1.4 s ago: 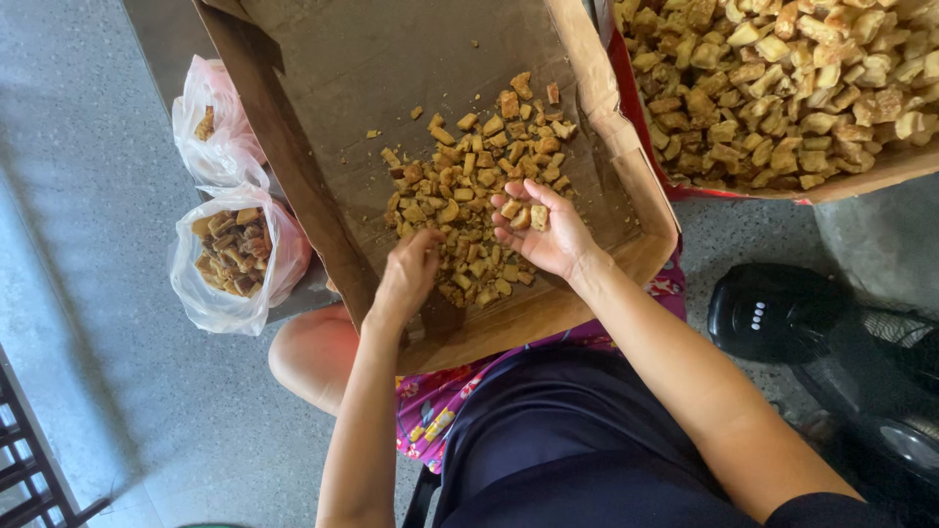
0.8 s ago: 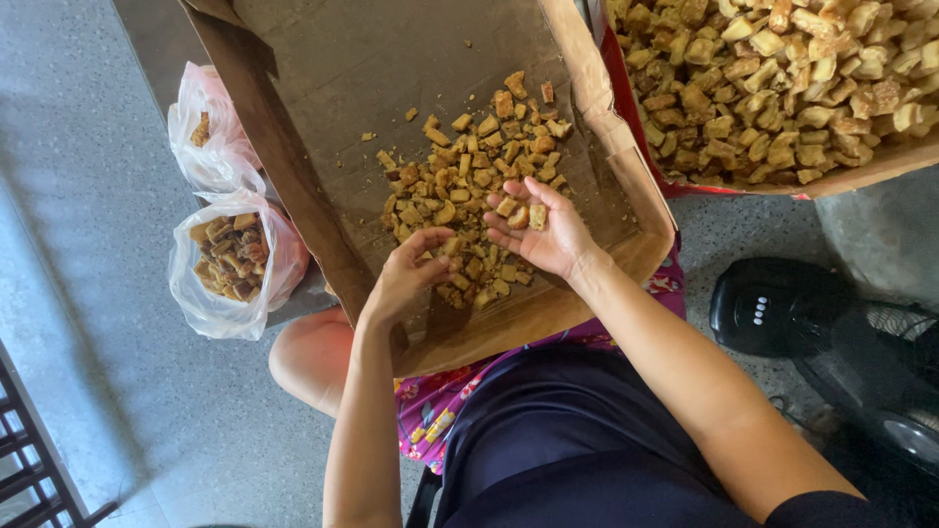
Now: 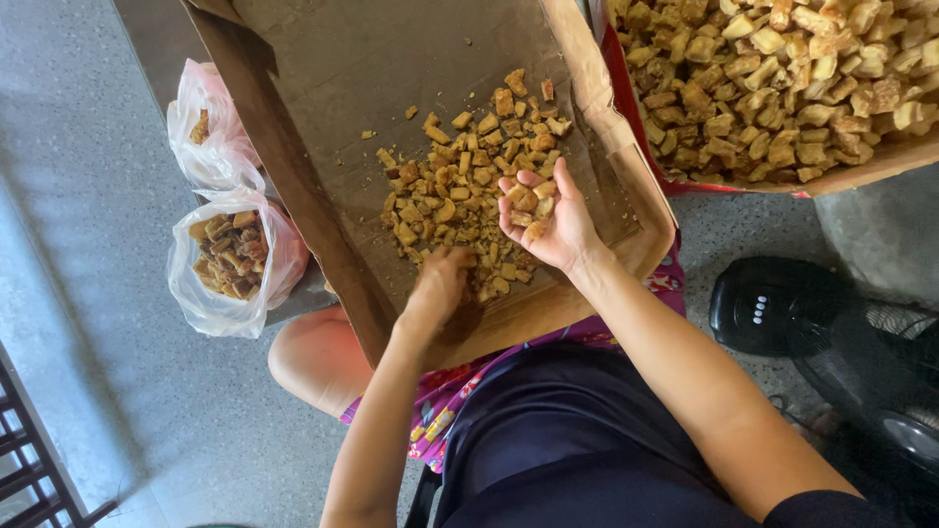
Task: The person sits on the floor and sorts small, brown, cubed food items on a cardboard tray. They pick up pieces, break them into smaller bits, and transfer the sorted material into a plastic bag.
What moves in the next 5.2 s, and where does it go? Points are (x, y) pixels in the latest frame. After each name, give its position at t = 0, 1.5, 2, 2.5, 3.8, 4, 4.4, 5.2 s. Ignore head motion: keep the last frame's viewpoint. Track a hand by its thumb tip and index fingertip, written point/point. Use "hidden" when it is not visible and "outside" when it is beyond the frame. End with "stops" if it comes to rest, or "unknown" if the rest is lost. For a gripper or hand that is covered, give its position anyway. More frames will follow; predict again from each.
handful of golden food cubes: hidden hidden hidden hidden hidden (520, 210) (560, 187) hidden
left hand: (461, 266)/(471, 253) (480, 307)/(475, 274) (439, 252)/(451, 245) (451, 239)/(455, 240) (454, 249)/(453, 247) (474, 291)/(462, 285) (411, 260)/(419, 255) (456, 284)/(450, 281)
right hand: (560, 160)/(527, 177) (692, 15)/(695, 7) (537, 266)/(519, 241) (528, 284)/(509, 248) (509, 262)/(510, 255) (510, 220)/(507, 217) (569, 179)/(556, 172) (493, 270)/(488, 268)

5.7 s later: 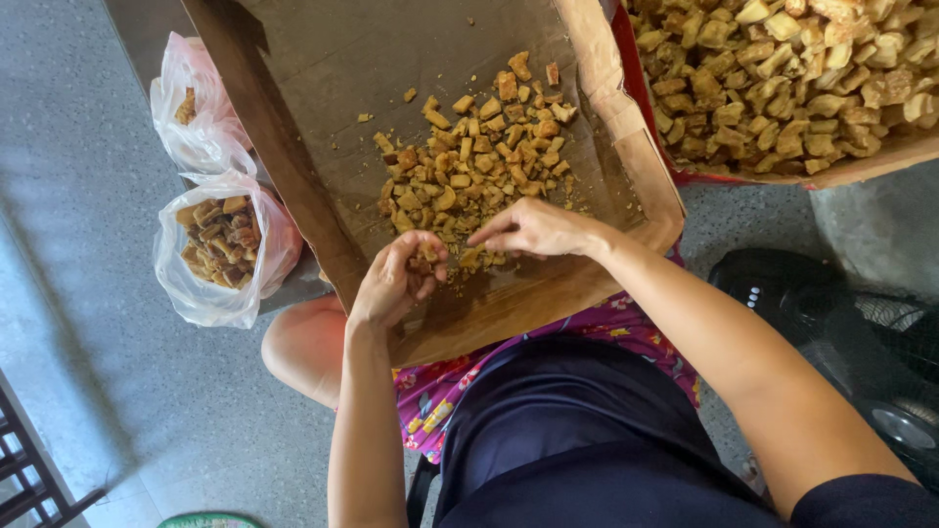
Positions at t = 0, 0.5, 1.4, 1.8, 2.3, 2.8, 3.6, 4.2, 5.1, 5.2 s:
handful of golden food cubes: hidden hidden (572, 191) (526, 199) (702, 68) hidden hidden hidden hidden hidden
handful of golden food cubes: hidden hidden hidden hidden hidden hidden hidden (526, 219) (547, 198) (550, 195)
small bunch of brown food bits: (425, 258) hidden hidden hidden hidden hidden (493, 234) (183, 224) hidden hidden
left hand: (411, 235)/(434, 245) (499, 222)/(502, 203) (503, 231)/(501, 222) (523, 194)/(524, 175) (492, 232)/(496, 216) (495, 229)/(488, 218) (486, 220)/(499, 220) (216, 231)/(211, 219) (508, 217)/(506, 200) (516, 230)/(519, 208)
right hand: (482, 246)/(471, 243) (538, 224)/(540, 210) (564, 169)/(566, 181) (537, 155)/(513, 160) (731, 19)/(707, 42) unknown

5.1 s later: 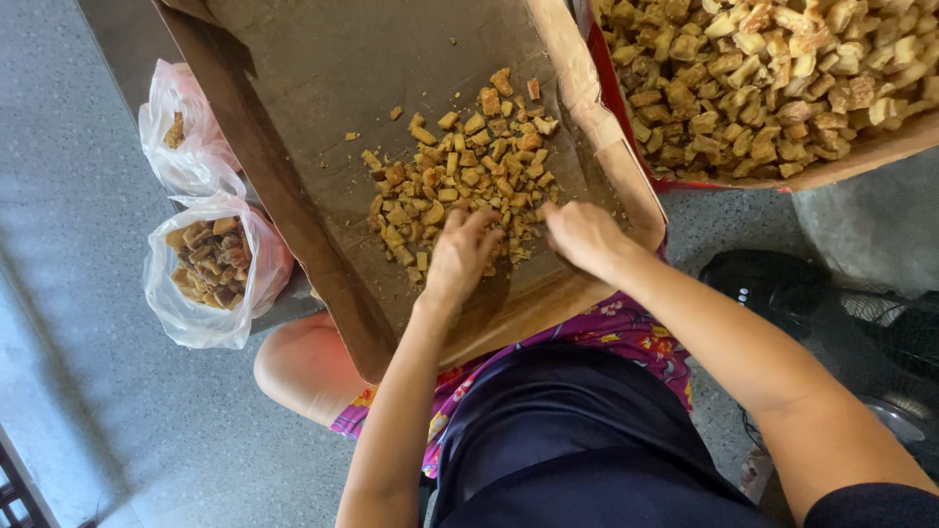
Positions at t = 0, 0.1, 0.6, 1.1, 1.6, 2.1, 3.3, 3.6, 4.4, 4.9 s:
handful of golden food cubes: (533, 208) (536, 205) (548, 193) (549, 189) (569, 187) hidden hidden hidden hidden (618, 151)
left hand: (497, 228)/(494, 210) (505, 239)/(507, 218) (486, 236)/(479, 235) (505, 231)/(494, 218) (503, 233)/(503, 227) (493, 240)/(494, 237) (499, 226)/(498, 221) (491, 221)/(503, 230) (496, 206)/(511, 209) (503, 165)/(506, 161)
right hand: (561, 230)/(560, 222) (559, 214)/(562, 211) (558, 182)/(547, 196) (551, 177)/(552, 183) (567, 165)/(561, 181) (527, 232)/(519, 225) (543, 174)/(543, 178) (532, 208)/(532, 190) (539, 186)/(528, 191) (607, 130)/(596, 131)

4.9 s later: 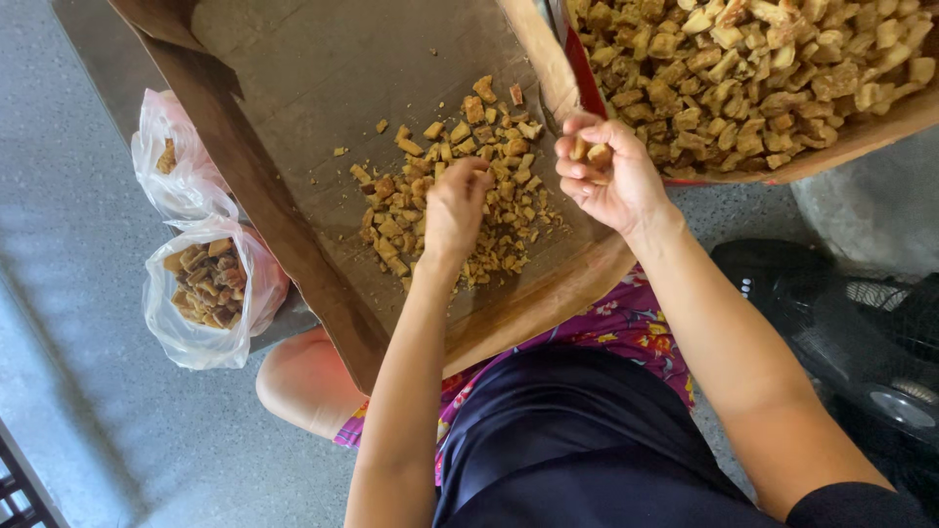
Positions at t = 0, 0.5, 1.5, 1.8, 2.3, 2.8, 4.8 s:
handful of golden food cubes: (590, 153) (536, 174) hidden hidden hidden (533, 187) hidden
left hand: (483, 173)/(485, 168) (495, 155)/(498, 154) (499, 229)/(499, 222) (501, 242)/(508, 229) (495, 206)/(496, 190) (504, 197)/(498, 166) (332, 244)/(335, 230)
right hand: (578, 132)/(567, 135) (551, 124)/(529, 142) (531, 182)/(521, 164) (535, 181)/(522, 168) (525, 183)/(513, 169) (538, 151)/(511, 155) (643, 14)/(636, 11)

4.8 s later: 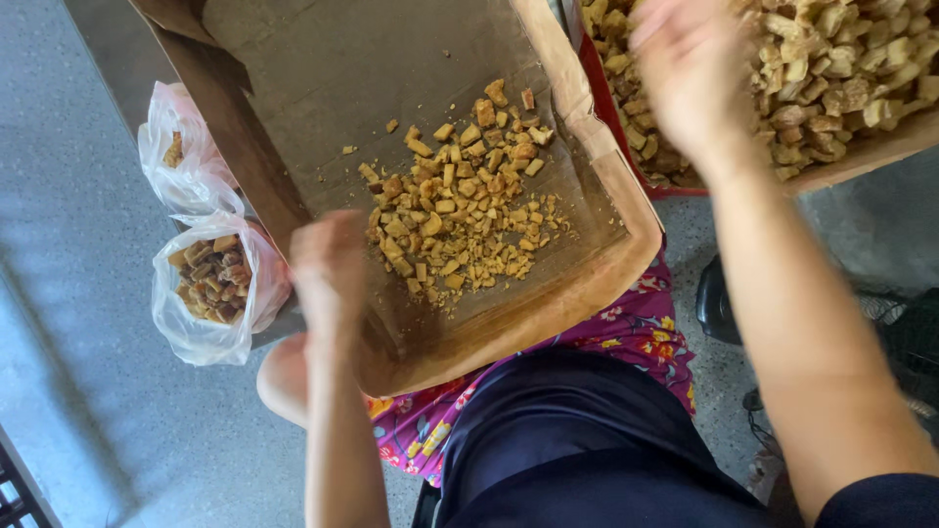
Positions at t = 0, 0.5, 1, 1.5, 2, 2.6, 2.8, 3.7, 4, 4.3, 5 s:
left hand: (346, 240)/(349, 226) (478, 252)/(476, 242) (478, 234)/(474, 222) (435, 234)/(439, 213) (464, 226)/(466, 223) (521, 231)/(528, 217) (521, 220)/(518, 215) (510, 222)/(511, 211) (489, 228)/(487, 219) (469, 222)/(471, 225) (465, 197)/(485, 193)
right hand: (671, 20)/(664, 17) (504, 220)/(500, 203) (525, 218)/(522, 205) (541, 200)/(533, 202) (526, 231)/(525, 225) (582, 146)/(584, 157) (560, 164)/(561, 182) (533, 212)/(523, 221) (569, 211)/(555, 200) (561, 219)/(555, 210) (557, 159)/(570, 184)

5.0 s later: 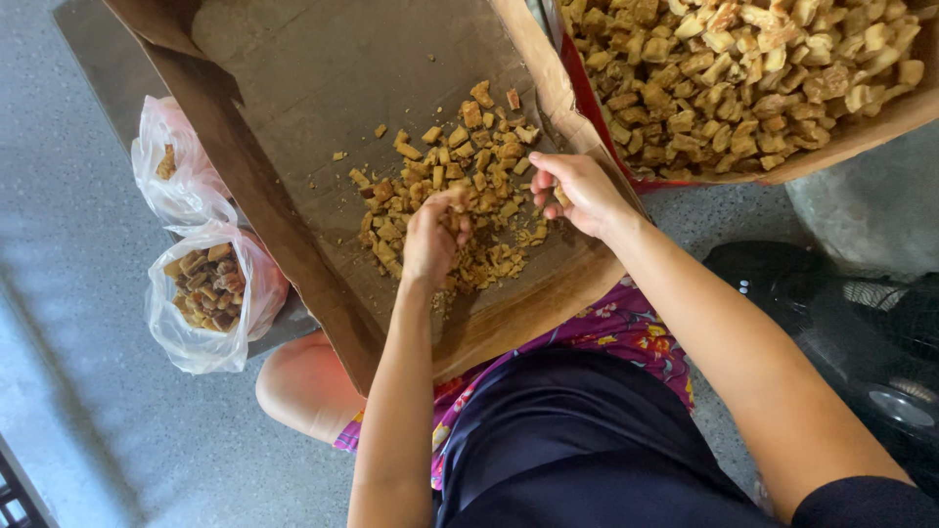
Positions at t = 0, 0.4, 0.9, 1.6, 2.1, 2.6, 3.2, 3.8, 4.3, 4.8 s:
handful of golden food cubes: (562, 194) hidden hidden (564, 181) (555, 174) (546, 166) (548, 170) (550, 173) (548, 181) (546, 188)
small bunch of brown food bits: (455, 210) hidden hidden hidden (432, 199) (437, 194) (444, 189) (467, 194) hidden hidden
left hand: (447, 200)/(466, 195) (446, 188)/(456, 199) (486, 206)/(482, 200) (482, 188)/(463, 185) (421, 177)/(437, 182) (485, 175)/(475, 177) (440, 191)/(442, 192) (458, 187)/(456, 188) (461, 174)/(464, 180) (502, 188)/(500, 178)
right hand: (535, 159)/(549, 183) (500, 194)/(510, 182) (523, 195)/(521, 183) (571, 133)/(559, 175) (516, 163)/(516, 143) (539, 140)/(541, 142) (503, 171)/(517, 153) (538, 146)/(531, 163) (525, 170)/(526, 165) (529, 171)/(522, 182)

